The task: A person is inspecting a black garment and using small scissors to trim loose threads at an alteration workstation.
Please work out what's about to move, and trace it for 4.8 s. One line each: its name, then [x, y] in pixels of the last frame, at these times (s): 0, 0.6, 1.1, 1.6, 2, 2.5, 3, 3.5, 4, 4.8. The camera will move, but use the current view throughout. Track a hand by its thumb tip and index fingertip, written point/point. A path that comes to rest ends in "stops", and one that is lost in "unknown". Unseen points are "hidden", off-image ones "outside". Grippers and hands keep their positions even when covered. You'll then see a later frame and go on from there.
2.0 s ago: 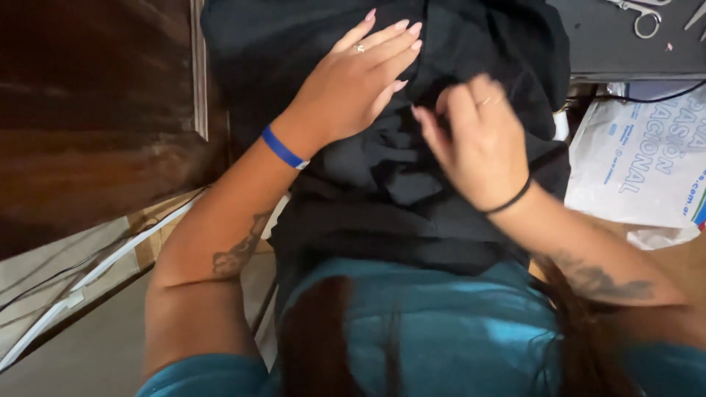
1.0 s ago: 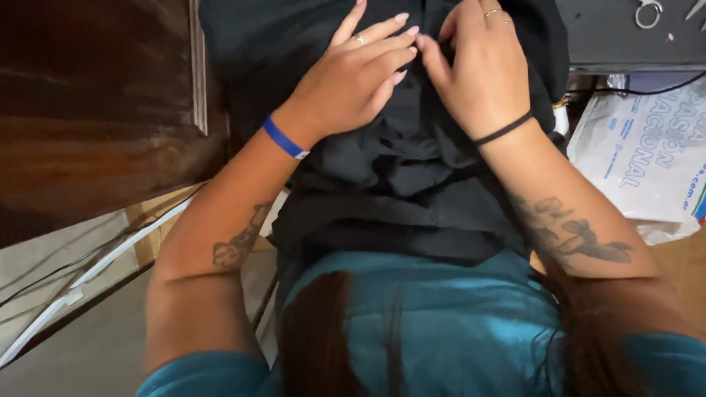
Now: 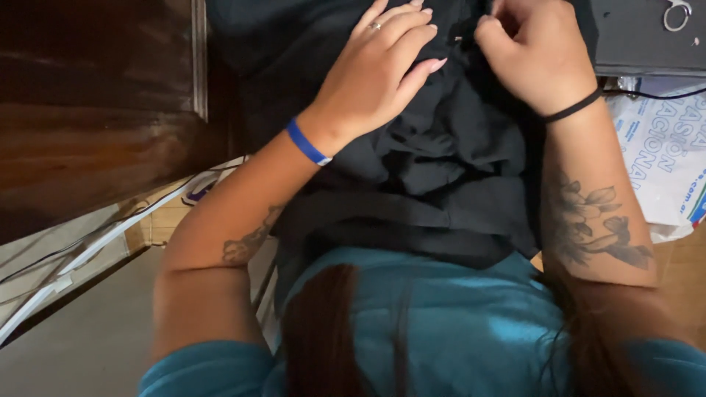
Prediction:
black zippered garment: [417, 121] [422, 120] [426, 119] [425, 118] [431, 120] stops
left hand: [436, 60]/[433, 33] [436, 48]/[428, 58] [422, 41]/outside [424, 37]/outside [431, 58]/[439, 54] [426, 62]/[434, 48] [440, 62]/[427, 61] [438, 43]/[425, 54] [439, 39]/[425, 53] [422, 66]/[442, 50]
right hand: [491, 25]/[502, 44] [489, 51]/[465, 29] [503, 59]/[465, 54] [500, 61]/[461, 51] [495, 66]/[458, 52] [490, 63]/[449, 52] [492, 63]/[452, 46] [499, 62]/[457, 44] [486, 64]/[448, 48] [494, 60]/[453, 52]

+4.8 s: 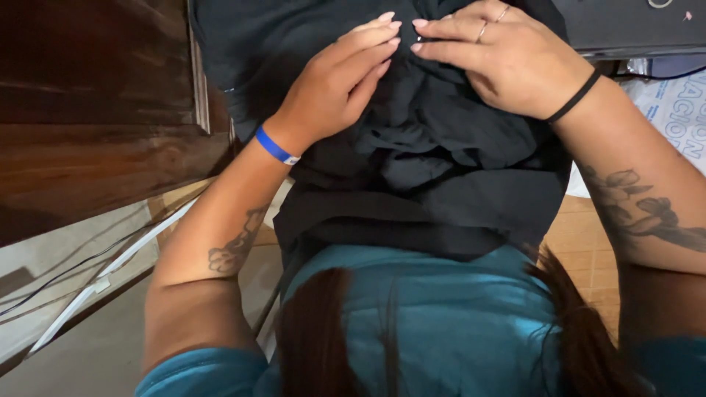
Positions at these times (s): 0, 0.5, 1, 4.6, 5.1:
left hand: [383, 63]/[401, 45] [385, 66]/[409, 42] [399, 60]/[411, 22] [384, 82]/[412, 36] [384, 79]/[410, 35]
right hand: [461, 51]/[418, 46] [480, 44]/[423, 28] [427, 54]/[441, 22] unknown

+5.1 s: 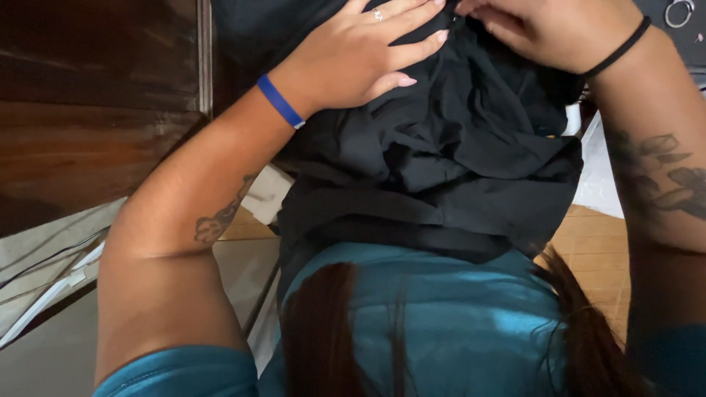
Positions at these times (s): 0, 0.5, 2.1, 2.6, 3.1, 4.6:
left hand: [407, 78]/[442, 35] [408, 79]/[441, 37] [411, 83]/[441, 42] [412, 78]/[444, 36] [410, 82]/[444, 37] [435, 57]/[433, 30]

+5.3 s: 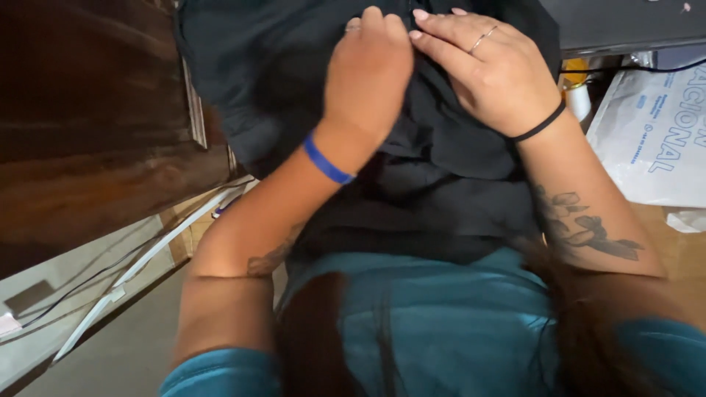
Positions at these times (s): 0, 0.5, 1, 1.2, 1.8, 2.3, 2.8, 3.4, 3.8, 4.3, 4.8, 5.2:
black zippered garment: [392, 124] [383, 127] [359, 141] [362, 150] [411, 180] [406, 158] [398, 142] [383, 139] stops
left hand: [393, 40]/[391, 46] [377, 55]/[376, 65] [397, 121]/[400, 121] [426, 166]/[423, 166] [505, 254]/[466, 245] [478, 223]/[460, 220] [491, 186]/[469, 176] [461, 162]/[442, 168] [476, 175]/[453, 162] [449, 173]/[420, 191] [446, 148]/[449, 124] [442, 151]/[446, 148]
right hand: [442, 48]/[416, 34] [462, 58]/[420, 48] [444, 107]/[466, 81] [470, 124]/[492, 135] [560, 196]/[566, 195] [575, 166]/[557, 158] [558, 155]/[548, 144] [503, 141]/[496, 147] [482, 151]/[481, 140] [483, 146]/[491, 140] [475, 138]/[536, 85] [504, 116]/[495, 120]

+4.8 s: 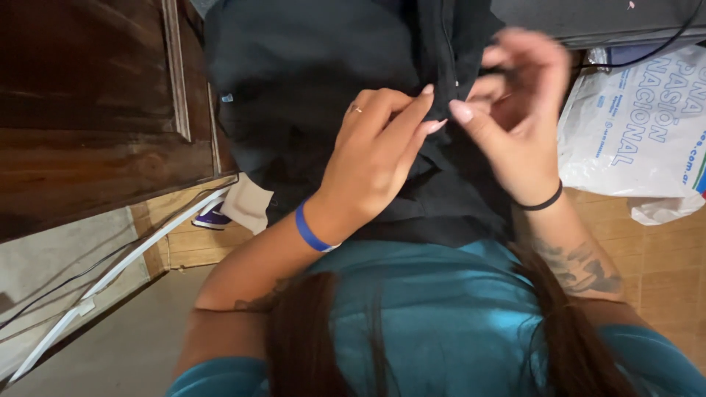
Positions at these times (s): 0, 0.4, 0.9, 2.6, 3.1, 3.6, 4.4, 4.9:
black zippered garment: [370, 105] [370, 105] [363, 109] [366, 99] [352, 90] [355, 88] stops
small silver scissors: hidden hidden hidden hidden outside [461, 157] [459, 147] [459, 158]
left hand: [429, 119]/[431, 92] [425, 118]/[429, 112] [446, 115]/[418, 109] [424, 101]/[425, 95] [433, 121]/[426, 125] [438, 137]/[439, 128] [439, 131]/[442, 111] [441, 128]/[448, 110]
right hand: [454, 108]/[508, 53] [481, 81]/[473, 87] [486, 81]/[483, 94] outside [641, 20]/[676, 10] [537, 178]/[484, 247] [506, 185]/[475, 227] [479, 213]/[477, 220]

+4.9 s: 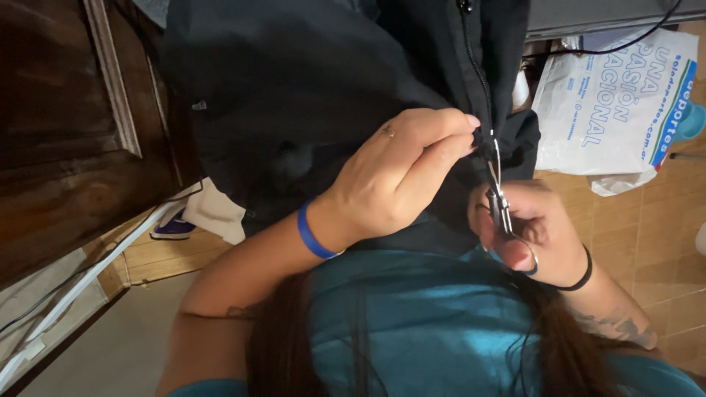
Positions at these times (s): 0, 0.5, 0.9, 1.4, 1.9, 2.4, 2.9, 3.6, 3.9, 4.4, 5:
black zippered garment: [359, 110] [355, 113] [357, 111] [365, 101] [363, 94] [364, 91] [360, 59] [376, 17] [361, 36] [349, 37] [342, 50]
small silver scissors: [501, 201] [524, 182] [531, 179] [525, 200] [520, 203] [516, 214] [550, 169] [559, 150] [542, 180] [604, 151] [592, 58]
left hand: [457, 149]/[468, 131] [463, 138]/[474, 133] [482, 143]/[463, 161] [443, 143]/[482, 164] [467, 134]/[490, 122] [473, 130]/[475, 145] [480, 108]/[469, 127] [489, 71]/[514, 81] [491, 88]/[490, 106] [502, 80]/[533, 52] [476, 74]/[486, 67]
right hand: [521, 257]/[496, 244] [601, 232]/[504, 242] [636, 230]/[516, 214] [581, 264]/[509, 240] [560, 260]/[513, 231] [540, 264]/[511, 247] [673, 185]/[542, 231] [636, 170]/[553, 194] [608, 228]/[516, 200] [638, 176]/[542, 194] [543, 108]/[556, 71]

